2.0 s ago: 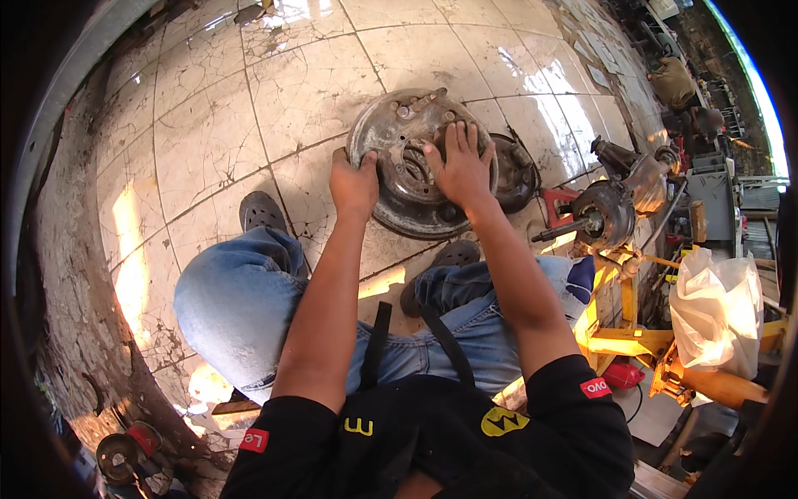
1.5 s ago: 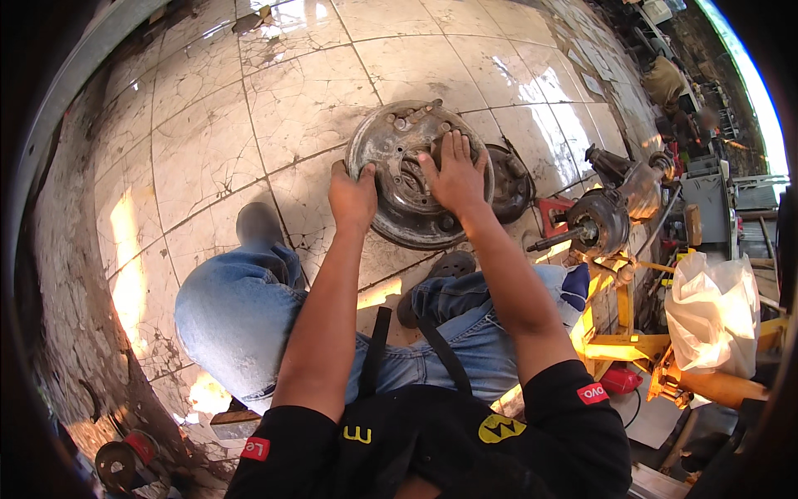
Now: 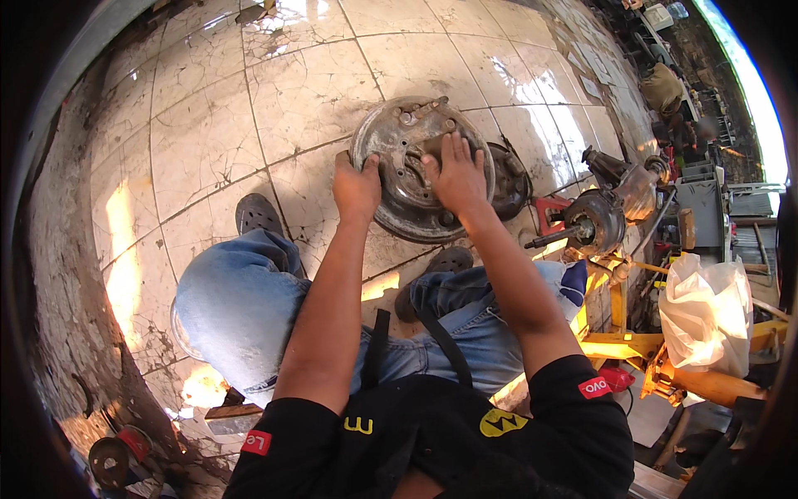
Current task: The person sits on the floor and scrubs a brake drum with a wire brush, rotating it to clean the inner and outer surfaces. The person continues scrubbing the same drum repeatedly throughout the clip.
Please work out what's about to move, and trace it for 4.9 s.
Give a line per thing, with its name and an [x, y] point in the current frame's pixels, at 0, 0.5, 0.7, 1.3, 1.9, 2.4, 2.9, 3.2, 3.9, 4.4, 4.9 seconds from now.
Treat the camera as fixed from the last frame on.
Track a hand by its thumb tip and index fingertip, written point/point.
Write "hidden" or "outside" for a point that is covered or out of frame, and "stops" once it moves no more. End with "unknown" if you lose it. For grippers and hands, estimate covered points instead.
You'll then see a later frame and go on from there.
brown abrasive pad: [446, 147] [444, 145] [443, 144] [464, 136] [452, 141] [460, 136] [448, 139] [445, 140] [450, 146] [445, 148] hidden

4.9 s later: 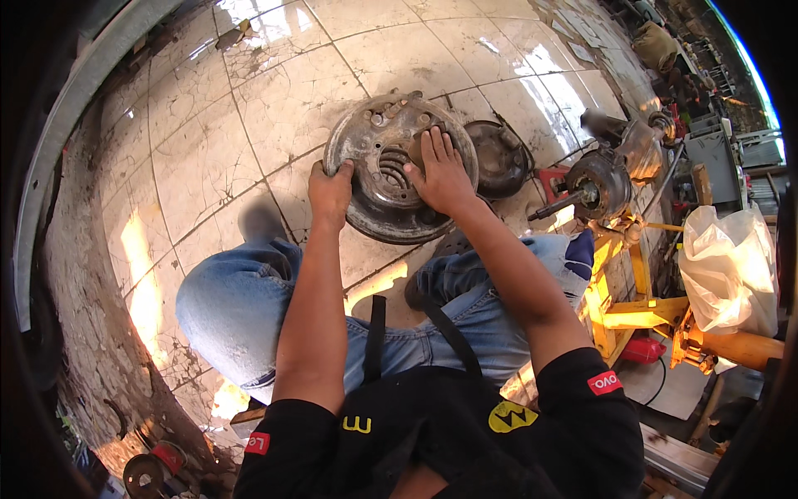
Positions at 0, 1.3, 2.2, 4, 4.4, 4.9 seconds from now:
brown abrasive pad: hidden hidden [417, 145] [406, 143] [405, 145] [435, 117]

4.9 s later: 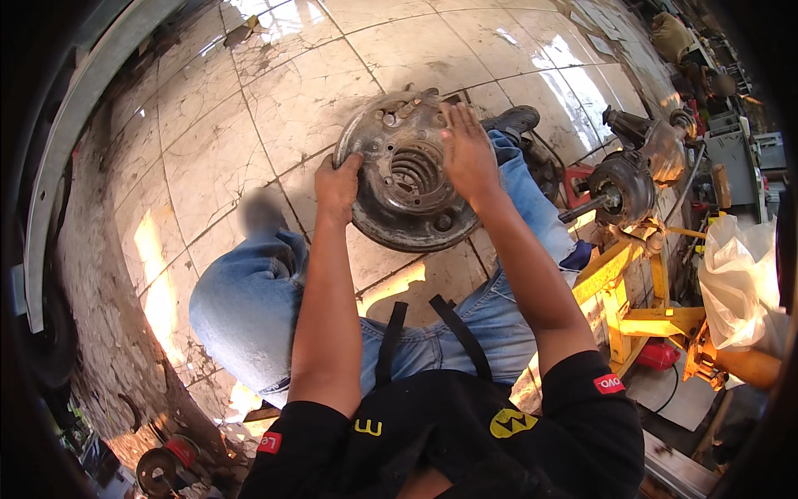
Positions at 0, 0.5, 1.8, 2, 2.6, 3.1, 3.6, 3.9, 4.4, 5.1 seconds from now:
brown abrasive pad: [451, 116] [439, 112] [438, 115] [440, 113] [446, 109] [468, 110] [466, 112] [463, 108] [461, 117] [458, 130]
right hand: [443, 132]/[451, 108] [426, 140]/[432, 115] [435, 137]/[440, 110] [437, 137]/[442, 111] [439, 137]/[440, 112] [457, 138]/[463, 114] [441, 145]/[450, 120] [441, 128]/[451, 104] [441, 136]/[446, 116] [435, 146]/[443, 124]

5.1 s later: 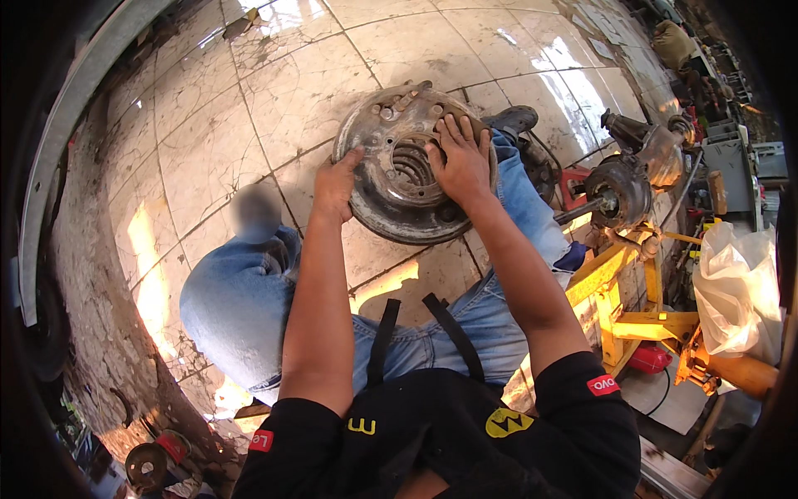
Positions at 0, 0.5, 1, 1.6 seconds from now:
brown abrasive pad: [456, 128] [490, 111] [441, 143] [440, 144]
right hand: [433, 144]/[442, 122] [484, 129]/[485, 114] [425, 162]/[442, 133] [418, 167]/[437, 135]

